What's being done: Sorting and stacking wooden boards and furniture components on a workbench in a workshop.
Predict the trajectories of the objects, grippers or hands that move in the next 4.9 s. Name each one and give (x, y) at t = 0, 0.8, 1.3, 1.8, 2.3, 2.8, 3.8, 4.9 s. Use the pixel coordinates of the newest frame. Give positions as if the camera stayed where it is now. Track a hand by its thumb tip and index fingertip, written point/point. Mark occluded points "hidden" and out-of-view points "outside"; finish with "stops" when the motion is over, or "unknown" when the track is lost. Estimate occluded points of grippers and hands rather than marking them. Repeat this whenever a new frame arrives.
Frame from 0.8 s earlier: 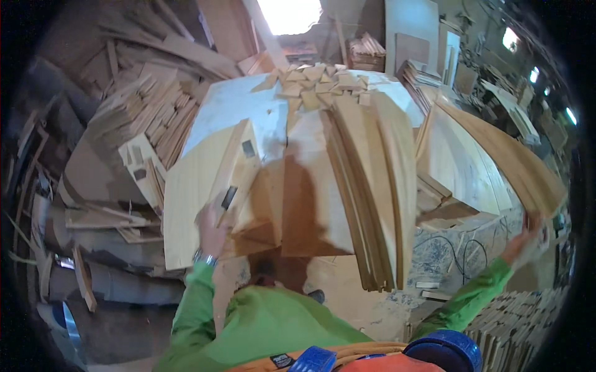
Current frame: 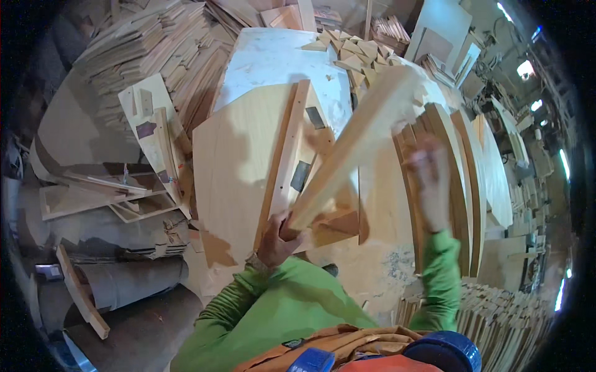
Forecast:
tapered wooden board: (349, 149) (289, 149) (293, 136) (290, 142) (295, 164) (326, 195) (338, 170) (339, 142)
plywood cutting jig with guide rails: (261, 177) (253, 161) (251, 151) (248, 159) (250, 177) (281, 206) (290, 183) (294, 150)
left hand: (300, 234)/(289, 210) (275, 187)/(281, 187) (288, 171)/(275, 147) (285, 174)/(285, 154) (283, 187)/(273, 169) (319, 215)/(306, 198) (328, 193)/(319, 173) (327, 176)/(318, 147)
right hand: (417, 154)/(417, 138) (314, 211)/(329, 208) (311, 207)/(327, 206) (312, 209)/(328, 207) (311, 241)/(321, 240) (315, 295)/(329, 277) (326, 267)/(333, 258) (332, 228)/(337, 216)

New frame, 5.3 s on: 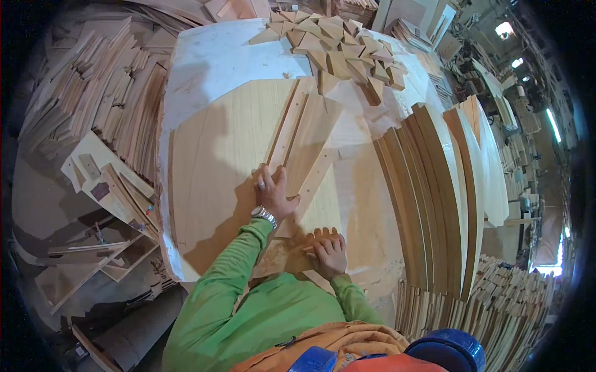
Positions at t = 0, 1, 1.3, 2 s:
tapered wooden board: (304, 156) (291, 114) (271, 136) (245, 168)
plywood cutting jig with guide rails: (255, 177) (245, 134) (227, 162) (208, 188)
left hand: (297, 198)/(280, 166) (291, 147)/(275, 121) (271, 172)/(251, 145) (225, 250)/(216, 247)
right hand: (311, 253)/(315, 243) (302, 200)/(306, 190) (289, 224)/(291, 216) (271, 253)/(270, 245)

